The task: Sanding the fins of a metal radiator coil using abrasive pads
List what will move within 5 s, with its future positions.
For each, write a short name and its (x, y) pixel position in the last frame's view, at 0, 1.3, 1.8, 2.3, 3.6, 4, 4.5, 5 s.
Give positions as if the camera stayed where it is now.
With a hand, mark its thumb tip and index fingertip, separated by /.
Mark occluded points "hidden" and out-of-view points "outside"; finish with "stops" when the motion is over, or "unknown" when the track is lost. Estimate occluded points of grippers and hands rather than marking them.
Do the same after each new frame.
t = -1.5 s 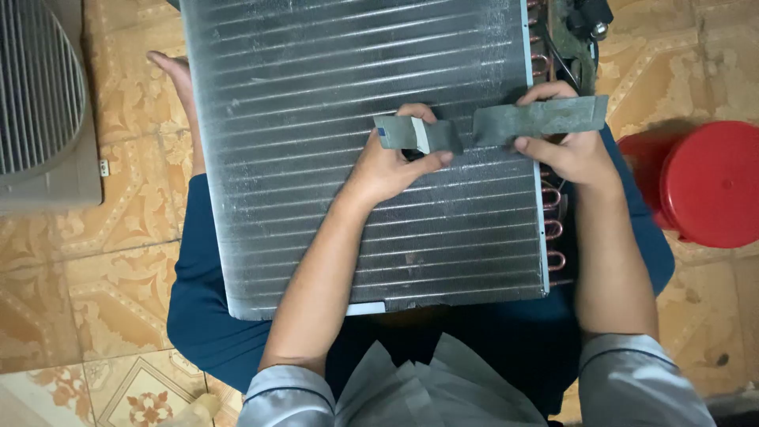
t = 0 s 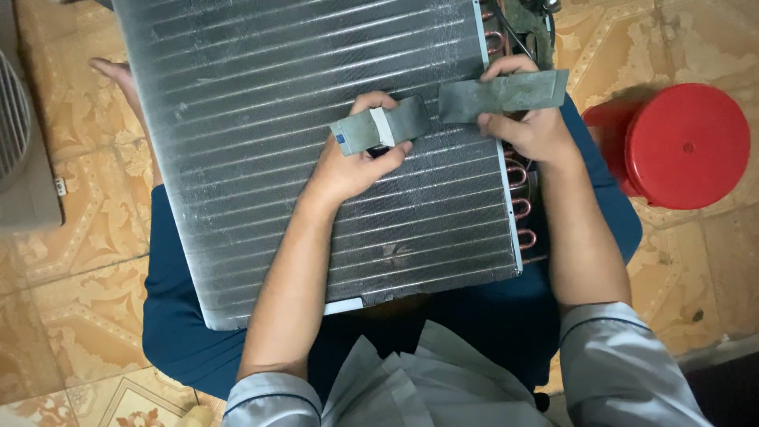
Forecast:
gray metal strip with white tape and blue mark: (379, 127) (369, 151) stops
plain gray-green metal strip: (503, 95) (498, 88) (498, 83) (499, 82) (503, 71) stops
left hand: (405, 152)/(395, 105) outside unknown
right hand: (484, 122)/(490, 76) (479, 113)/(484, 67) (480, 106)/(486, 65) (481, 104)/(488, 63) (488, 95)/(495, 52) stops

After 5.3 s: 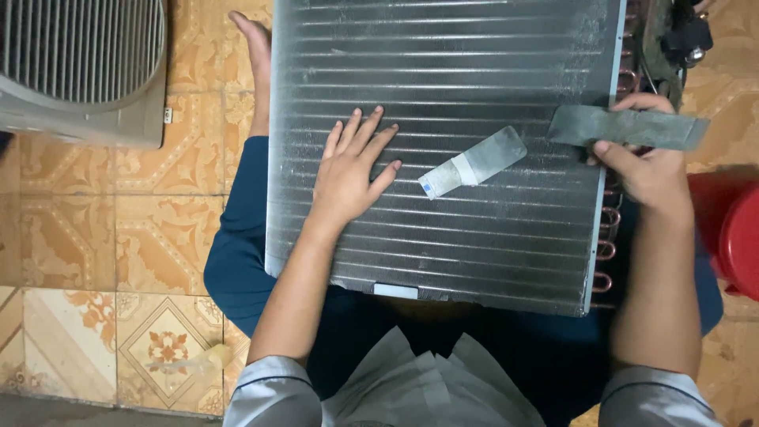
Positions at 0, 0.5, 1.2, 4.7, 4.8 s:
plain gray-green metal strip: (629, 128) (627, 130) (626, 130) (634, 113) (635, 113)
left hand: (400, 164)/(394, 128) (399, 163)/(394, 129) (399, 164)/(394, 129) outside/(28, 354) outside/(21, 348)
right hand: (601, 148)/(622, 109) (597, 148)/(620, 110) (597, 148)/(619, 110) (608, 132)/(631, 91) (606, 133)/(630, 91)

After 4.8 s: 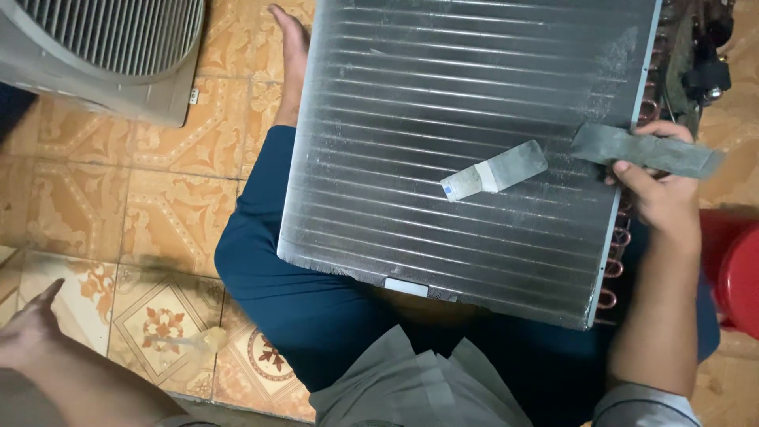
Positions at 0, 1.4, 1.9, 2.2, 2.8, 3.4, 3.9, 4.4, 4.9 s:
gray metal strip with white tape and blue mark: hidden (542, 177) (512, 156) (504, 151) (508, 150) (529, 141) (485, 147) (514, 156) (530, 162)
plain gray-green metal strip: (646, 152) (660, 177) (683, 173) (696, 167) (655, 162) (674, 157) (671, 159) (660, 164) (659, 166)
left hand: outside/(25, 316) (538, 204)/(562, 151) (523, 136)/(537, 124) (509, 132)/(527, 112) (534, 157)/(501, 82) (522, 190)/(559, 141) (521, 157)/(529, 137) (553, 162)/(561, 126) (559, 171)/(575, 130)
right hand: (618, 168)/(643, 131) (624, 193)/(658, 154) (648, 187)/(709, 134) (657, 184)/(694, 142) (614, 172)/(651, 135) (633, 165)/(669, 128) (633, 167)/(671, 123) (619, 167)/(654, 137) (620, 170)/(652, 144)

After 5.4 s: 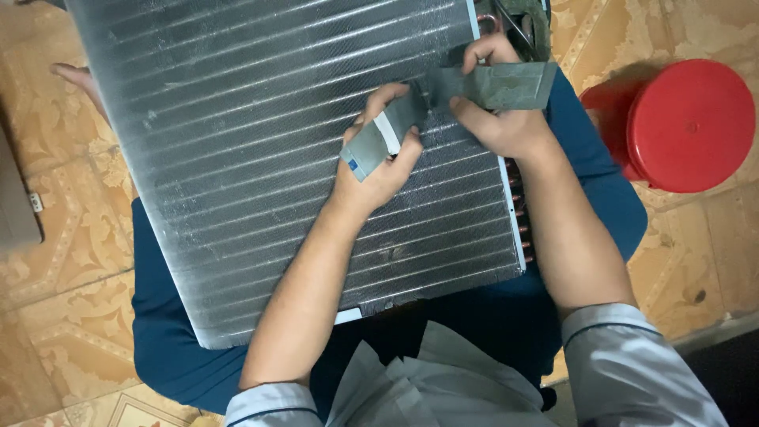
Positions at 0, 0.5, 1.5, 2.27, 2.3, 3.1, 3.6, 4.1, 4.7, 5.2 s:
plain gray-green metal strip: (492, 87) (491, 88) (486, 94) (479, 93) (479, 94) stops
right hand: (458, 105)/(469, 71) (458, 106)/(468, 72) (457, 114)/(451, 77) (460, 113)/(447, 81) (458, 113)/(446, 83) (456, 115)/(448, 84) (450, 114)/(447, 84) (445, 116)/(446, 86) stops

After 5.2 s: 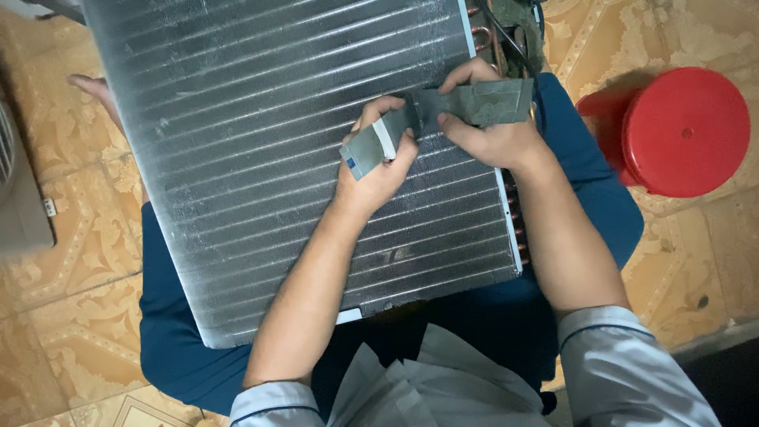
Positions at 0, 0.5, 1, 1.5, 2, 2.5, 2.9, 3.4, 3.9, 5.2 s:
gray metal strip with white tape and blue mark: (379, 141) (380, 140) (378, 139) (380, 140) (381, 140) (382, 140) (362, 131) (374, 140) stops
plain gray-green metal strip: (476, 104) (475, 104) (475, 104) (474, 105) (474, 107) (474, 106) (498, 95) (472, 110) (468, 108) (478, 109)
left hand: (407, 136)/(400, 106) (406, 135)/(401, 103) (405, 136)/(401, 103) (407, 135)/(403, 103) (406, 138)/(403, 106) (407, 139)/(403, 106) (392, 132)/(382, 98) (402, 142)/(396, 108) stops
right hand: (445, 120)/(447, 92) (444, 120)/(447, 92) (444, 121)/(446, 93) (441, 123)/(444, 94) (443, 127)/(445, 97) (449, 127)/(449, 91) (467, 110)/(474, 78) (446, 128)/(445, 100) (444, 125)/(446, 96) (450, 124)/(452, 98)

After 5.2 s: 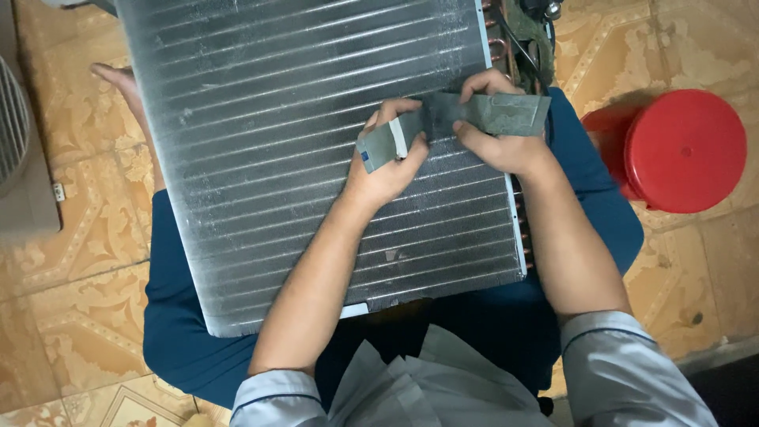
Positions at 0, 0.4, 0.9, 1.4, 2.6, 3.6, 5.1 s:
gray metal strip with white tape and blue mark: (393, 140) (391, 138) (395, 138) (395, 138) (393, 139) (390, 138) (373, 129)
left hand: (419, 141)/(416, 108) (419, 141)/(417, 105) (421, 139)/(419, 104) (420, 139)/(419, 104) (421, 142)/(419, 106) (417, 141)/(415, 106) (405, 129)/(400, 101)
right hand: (463, 128)/(467, 102) (459, 127)/(462, 102) (460, 124)/(460, 101) (458, 125)/(460, 100) (453, 129)/(447, 102) (469, 120)/(456, 89) (476, 128)/(466, 89)

